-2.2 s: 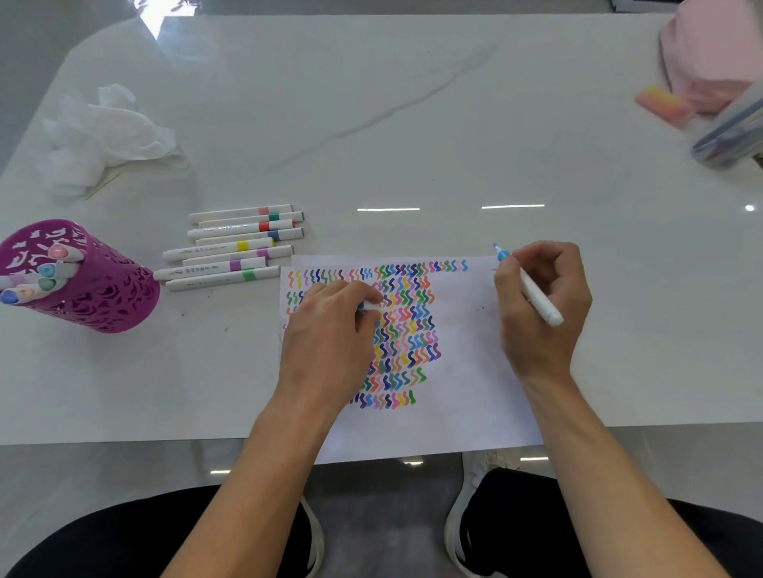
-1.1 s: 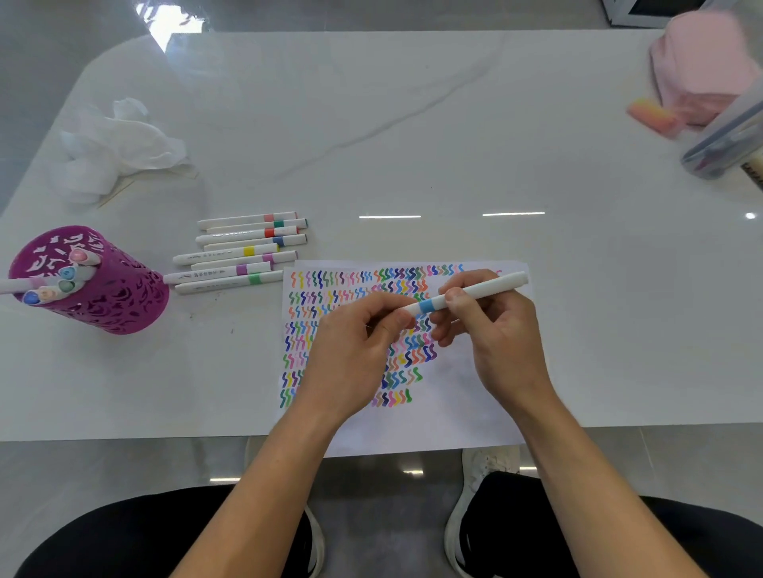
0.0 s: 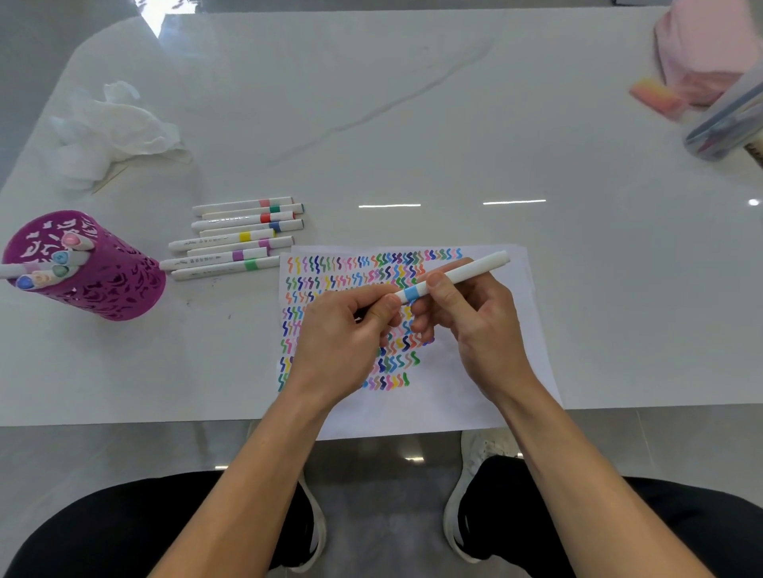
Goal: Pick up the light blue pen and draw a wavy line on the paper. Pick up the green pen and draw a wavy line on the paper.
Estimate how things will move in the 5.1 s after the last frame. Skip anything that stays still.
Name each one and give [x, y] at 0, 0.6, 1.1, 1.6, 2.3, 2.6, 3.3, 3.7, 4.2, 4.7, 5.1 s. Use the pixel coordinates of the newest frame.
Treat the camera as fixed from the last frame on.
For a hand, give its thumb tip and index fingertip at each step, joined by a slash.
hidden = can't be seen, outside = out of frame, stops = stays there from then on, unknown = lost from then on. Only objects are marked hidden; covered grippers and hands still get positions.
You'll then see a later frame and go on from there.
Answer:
white marker with light blue band: [451, 277] [364, 242] [127, 206] [26, 189] [73, 241] [75, 245] [79, 252] stops
white marker with green band: [225, 268] [225, 268] [225, 268] [225, 268] [225, 268] [225, 268] [225, 268] [209, 277] [259, 254] [307, 259] [401, 288]
left hand: [391, 296]/[407, 288] [334, 255]/[335, 239] [97, 183]/[66, 140] [32, 194]/outside [83, 237]/[47, 190] [119, 225]/[88, 180] [252, 264]/[257, 234] [248, 284]/[249, 257] [282, 246]/[285, 233] [316, 240]/[314, 184] [373, 271]/[373, 254]
right hand: [431, 275]/[422, 282] [482, 250]/[476, 247] [481, 260]/[474, 252] [476, 261]/[470, 253] [475, 261]/[468, 254] [473, 260]/[468, 254] [473, 263]/[469, 255] [472, 263]/[467, 255] [471, 264]/[465, 256] [465, 259]/[458, 253] [383, 295]/[394, 269]

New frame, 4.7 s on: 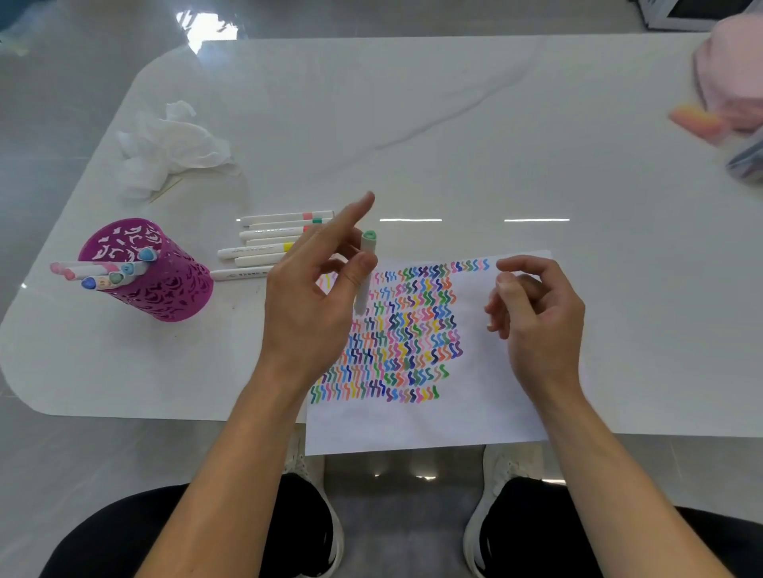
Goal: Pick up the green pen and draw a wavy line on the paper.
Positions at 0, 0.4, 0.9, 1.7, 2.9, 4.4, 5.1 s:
white marker with green band: [365, 272] [449, 302] [461, 320] [483, 303] [492, 293] [507, 275] [485, 285]
left hand: [366, 253]/[368, 201] [416, 285]/[417, 269] [428, 300]/[434, 301] [405, 280]/[407, 280] [399, 306]/[405, 297] [414, 288]/[414, 272] [422, 294]/[431, 281]
right hand: [505, 277]/[498, 270] [427, 309]/[435, 284] [432, 317]/[432, 321] [460, 289]/[463, 296] [463, 282]/[481, 290] [488, 263]/[473, 264] [466, 275]/[464, 281]

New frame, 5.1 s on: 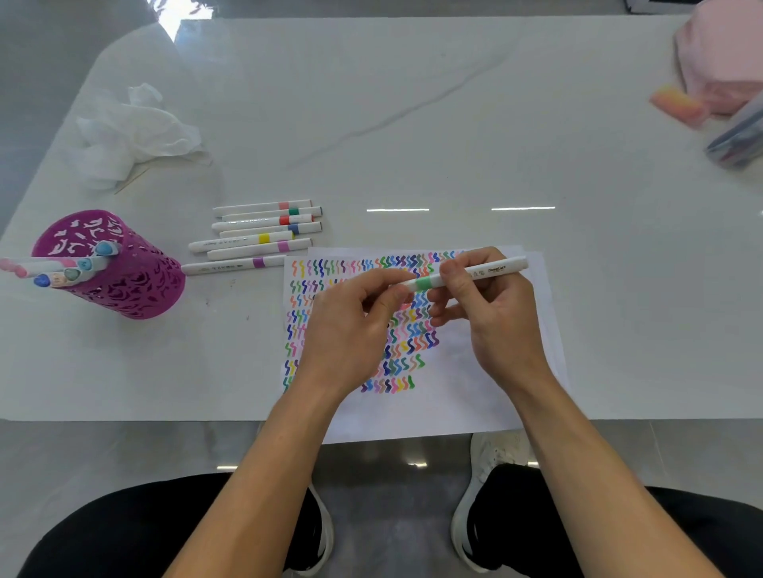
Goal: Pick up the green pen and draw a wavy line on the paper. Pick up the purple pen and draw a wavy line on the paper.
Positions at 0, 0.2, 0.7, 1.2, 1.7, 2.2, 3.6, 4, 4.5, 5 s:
white marker with green band: [465, 274] [463, 274] [461, 280] [460, 274] [277, 212] [123, 187] [93, 239] stops
white marker with purple band: [235, 265] [235, 265] [235, 265] [235, 265] [235, 265] [235, 265] [235, 265] [235, 265] [229, 268] [283, 254]
left hand: [402, 285]/[411, 271] [397, 287]/[407, 270] [393, 292]/[403, 276] [401, 282]/[413, 276] [280, 207]/[272, 190] [101, 179]/[81, 141] [106, 226]/[60, 192] [207, 239]/[206, 214] [261, 273]/[263, 251] [282, 250]/[284, 242]
right hand: [446, 264]/[445, 270] [444, 265]/[442, 273] [440, 270]/[436, 279] [441, 264]/[428, 273] [452, 263]/[460, 266] [447, 275]/[449, 281] stops

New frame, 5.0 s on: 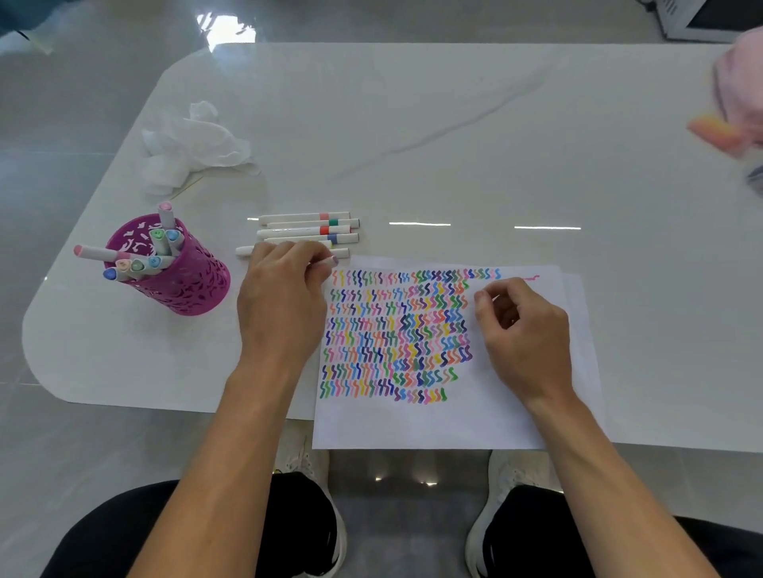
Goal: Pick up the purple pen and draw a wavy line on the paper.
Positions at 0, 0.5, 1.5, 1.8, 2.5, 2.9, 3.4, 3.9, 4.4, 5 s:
white marker with purple band: [324, 262] [408, 329] [470, 323] [480, 328] [512, 294] [521, 300] [515, 299] [515, 302] [539, 298] [524, 286]
left hand: [325, 258]/[326, 251] [407, 280]/[416, 259] [443, 306]/[452, 306] [440, 306]/[450, 304] [423, 309]/[425, 295] [422, 310]/[422, 300] [421, 308]/[423, 298] [420, 304]/[421, 296] [420, 304]/[422, 295] [424, 286]/[439, 280]
right hand: [481, 295]/[484, 301] [448, 301]/[452, 306] [448, 321]/[451, 315] [449, 321]/[466, 332] [491, 285]/[492, 269] [489, 285]/[505, 292] [486, 285]/[499, 297] [484, 288]/[499, 301] [511, 278]/[518, 279] [506, 274]/[494, 276]

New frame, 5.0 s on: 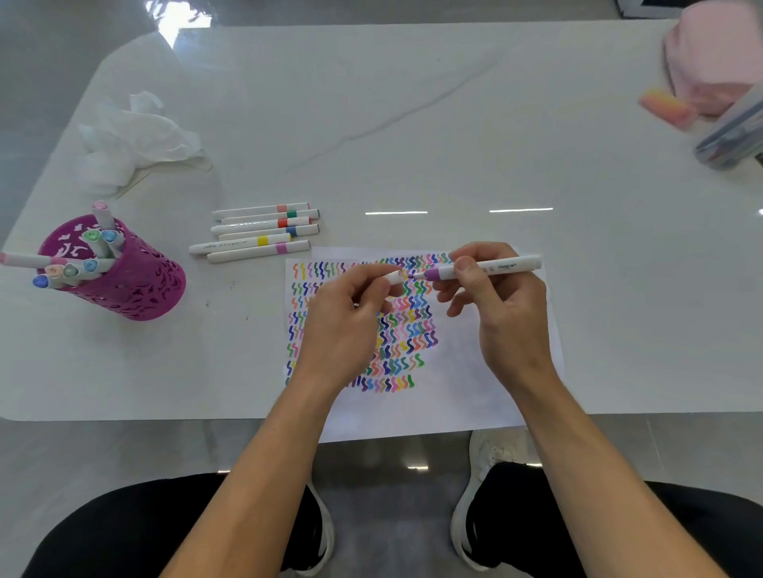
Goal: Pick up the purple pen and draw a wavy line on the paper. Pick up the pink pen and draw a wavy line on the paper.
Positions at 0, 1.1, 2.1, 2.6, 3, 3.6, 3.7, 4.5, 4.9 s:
white marker with purple band: [480, 267] [459, 272] [280, 237] [39, 198] [28, 216] [51, 226] [54, 227] [78, 237] [78, 237]
left hand: [384, 274]/[399, 266] [397, 288]/[408, 278] [281, 224]/[267, 213] outside outside [77, 237]/[95, 219] [75, 231]/[77, 214] [259, 251]/[265, 227] [272, 267]/[269, 249]
right hand: [463, 256]/[452, 259] [440, 265]/[435, 275] [466, 252]/[468, 253] [473, 262]/[473, 259] stops

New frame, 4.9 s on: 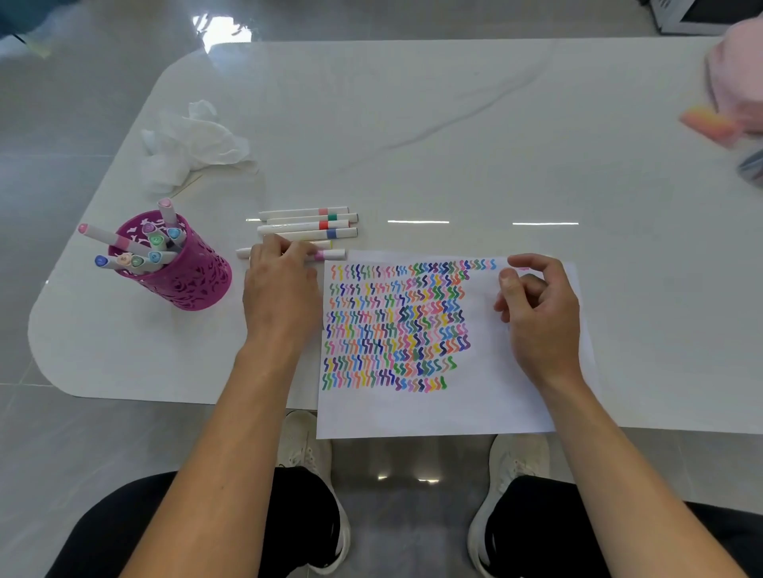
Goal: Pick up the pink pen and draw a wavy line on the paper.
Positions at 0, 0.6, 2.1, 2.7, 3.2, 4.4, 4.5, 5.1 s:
white marker with pink band: [310, 255] [323, 228] [477, 319] [505, 294] [534, 265] [517, 287] [515, 288] [524, 277]
left hand: [313, 267]/[310, 249] [322, 222]/[323, 212] [454, 293]/[462, 301] [438, 298]/[442, 276] [435, 313]/[437, 298] [434, 305]/[433, 294] [433, 306]/[432, 294] [437, 300]/[436, 286]
right hand: [511, 270]/[513, 263] [485, 283]/[487, 276] [459, 315]/[467, 325] [525, 283]/[495, 261] [510, 261]/[512, 261] [483, 274]/[503, 283] [483, 277]/[502, 284] [498, 275]/[503, 259]

